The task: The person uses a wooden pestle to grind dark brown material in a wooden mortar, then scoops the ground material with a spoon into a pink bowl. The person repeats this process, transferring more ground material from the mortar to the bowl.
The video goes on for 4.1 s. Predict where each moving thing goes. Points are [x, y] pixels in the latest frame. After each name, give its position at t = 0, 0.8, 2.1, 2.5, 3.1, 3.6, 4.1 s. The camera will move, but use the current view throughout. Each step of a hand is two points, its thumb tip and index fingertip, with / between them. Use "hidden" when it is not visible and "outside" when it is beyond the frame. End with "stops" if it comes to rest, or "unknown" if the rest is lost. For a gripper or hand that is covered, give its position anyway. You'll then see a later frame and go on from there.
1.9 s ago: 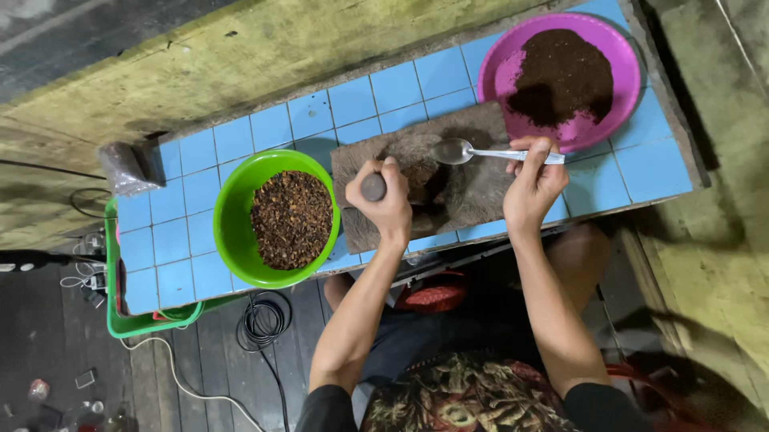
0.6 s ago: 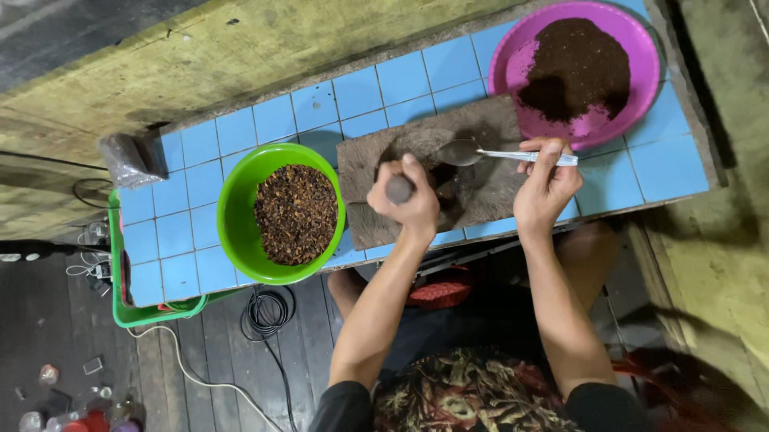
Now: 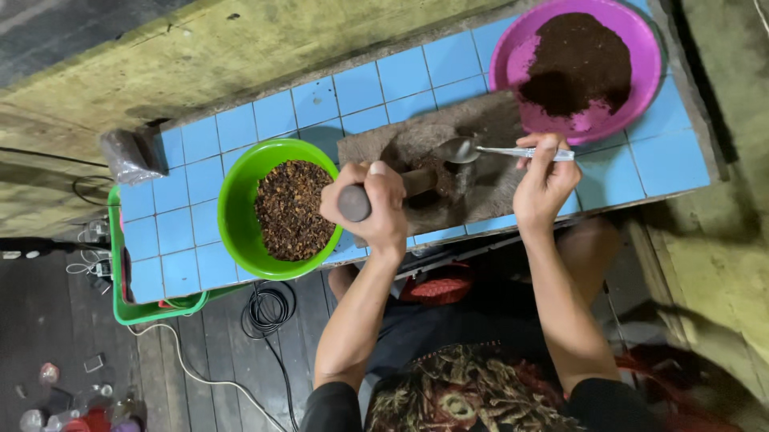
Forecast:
wooden pestle: [382, 193] [382, 190] [384, 179] [374, 182] [383, 184] [392, 190] [386, 171]
left hand: [382, 162]/[388, 200] [364, 149]/[381, 187] [397, 149]/[406, 179] [385, 147]/[397, 172] [348, 141]/[366, 188] [408, 158]/[422, 185] [396, 139]/[410, 168]

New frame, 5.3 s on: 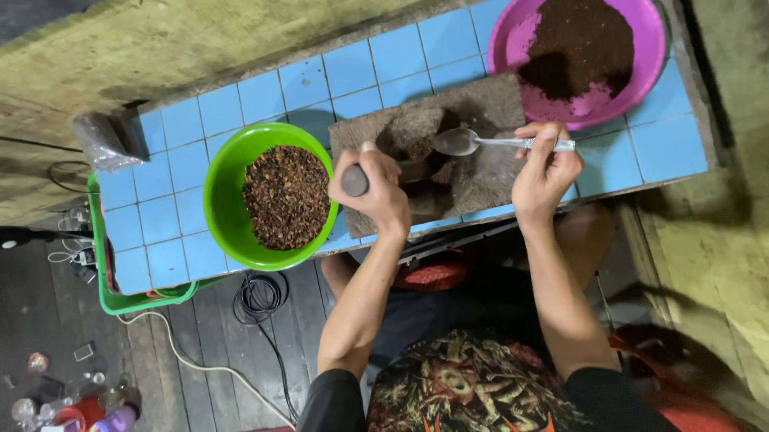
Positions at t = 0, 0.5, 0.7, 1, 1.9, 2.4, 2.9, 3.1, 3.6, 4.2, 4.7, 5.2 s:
wooden pestle: [375, 176] [376, 178] [377, 177] [388, 179] [388, 182] [381, 193] [391, 170] [382, 180] [394, 181] [378, 167] [375, 183] [358, 176]
left hand: [367, 144]/[387, 176] [365, 146]/[388, 179] [336, 151]/[360, 183] [393, 144]/[408, 172] [401, 147]/[411, 181] [397, 156]/[391, 197] [419, 144]/[417, 174] [392, 147]/[394, 189] [409, 151]/[410, 180] [405, 141]/[400, 174] [391, 144]/[405, 181] [360, 146]/[372, 176]

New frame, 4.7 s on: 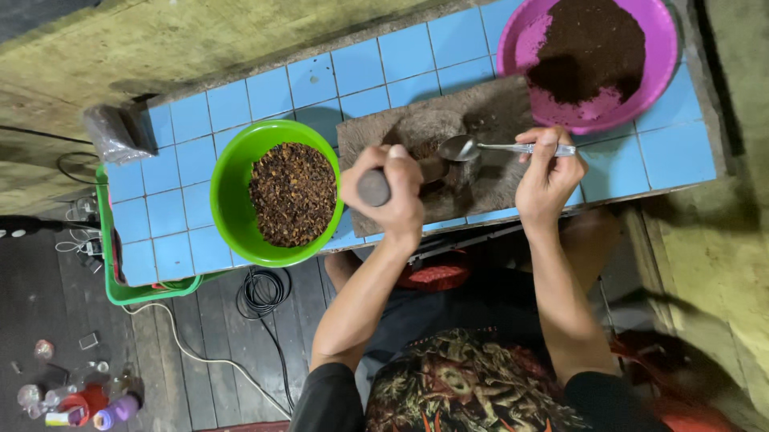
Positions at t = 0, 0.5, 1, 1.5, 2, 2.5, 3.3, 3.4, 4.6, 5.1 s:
wooden pestle: [382, 185] [365, 177] [334, 189] [344, 188] [341, 189] stops
metal spoon: [500, 148] [496, 147] [487, 148] [451, 179] [448, 164] [440, 174] [438, 181] [438, 142] [443, 185] [435, 178]
left hand: [399, 147]/[412, 183] [368, 147]/[379, 177] [249, 189]/[267, 212] [260, 198]/[274, 215] [260, 207]/[278, 220] stops
right hand: [551, 129]/[521, 144] [548, 131]/[517, 144] [532, 125]/[510, 146] [447, 178]/[456, 180] [454, 168]/[456, 166] [447, 186]/[446, 180] [449, 179]/[442, 178] [449, 151]/[443, 147] [451, 189]/[453, 192] [441, 175]/[441, 175]

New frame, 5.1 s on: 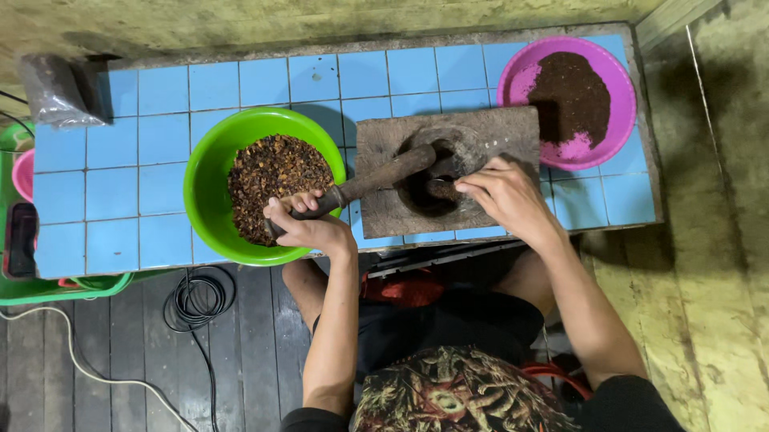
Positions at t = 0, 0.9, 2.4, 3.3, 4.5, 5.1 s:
metal spoon: [453, 190] [460, 200] [478, 170] [472, 175] [482, 174] [499, 171]
left hand: [270, 198]/[295, 213] [272, 201]/[293, 218] [271, 199]/[291, 214] [272, 198]/[291, 213] [268, 200]/[286, 213] [264, 185]/[283, 199]
right hand: [461, 187]/[457, 187] [470, 203]/[469, 205] [491, 166]/[490, 173] [476, 175]/[480, 178] [499, 161]/[496, 179] [512, 154]/[519, 173]

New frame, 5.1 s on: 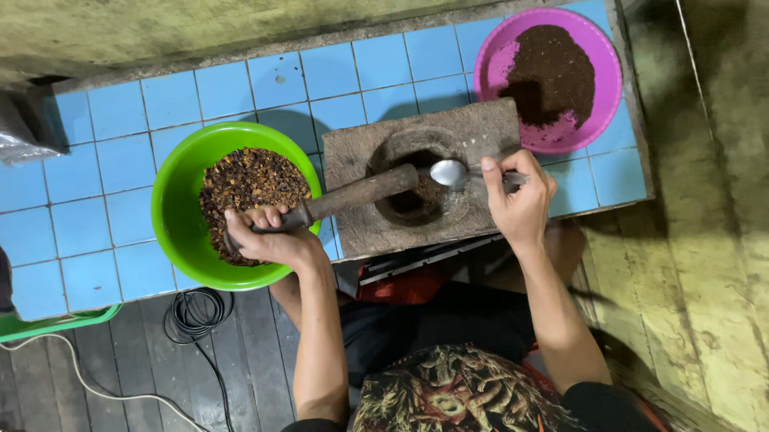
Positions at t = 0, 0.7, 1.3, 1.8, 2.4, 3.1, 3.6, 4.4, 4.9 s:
metal spoon: [476, 175] [493, 181] [491, 184] [490, 188] [466, 194] [468, 197] [466, 187] [456, 178] [454, 188]
left hand: [228, 215]/[250, 228] [222, 193]/[238, 203] [225, 190]/[240, 205] [227, 194]/[243, 208] [225, 201]/[245, 214] stops
right hand: [488, 157]/[497, 176] [534, 162]/[503, 184] [527, 156]/[500, 184] [524, 168]/[499, 193] [480, 182]/[479, 212] [483, 179]/[489, 216] [481, 172]/[483, 205] [464, 164]/[475, 198] [459, 171]/[474, 204]

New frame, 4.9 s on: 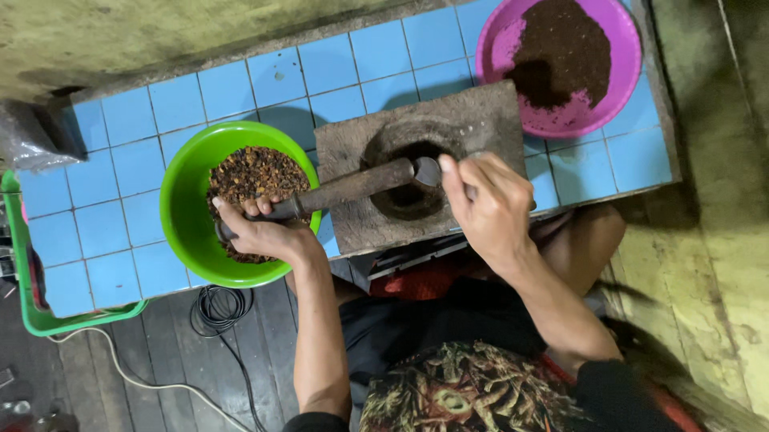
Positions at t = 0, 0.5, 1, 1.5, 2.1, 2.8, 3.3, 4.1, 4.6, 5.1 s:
metal spoon: [440, 179] [449, 179] [449, 175] [447, 171] [444, 177] [445, 183] [451, 184] [474, 162] [476, 168] [484, 185]
right hand: [443, 160]/[462, 194] [459, 156]/[469, 193] [460, 151]/[469, 188] [457, 147]/[469, 183] [454, 160]/[469, 197] [454, 165]/[473, 206] [463, 155]/[473, 192] [509, 148]/[487, 164] [509, 158]/[490, 171] [519, 166]/[498, 188]

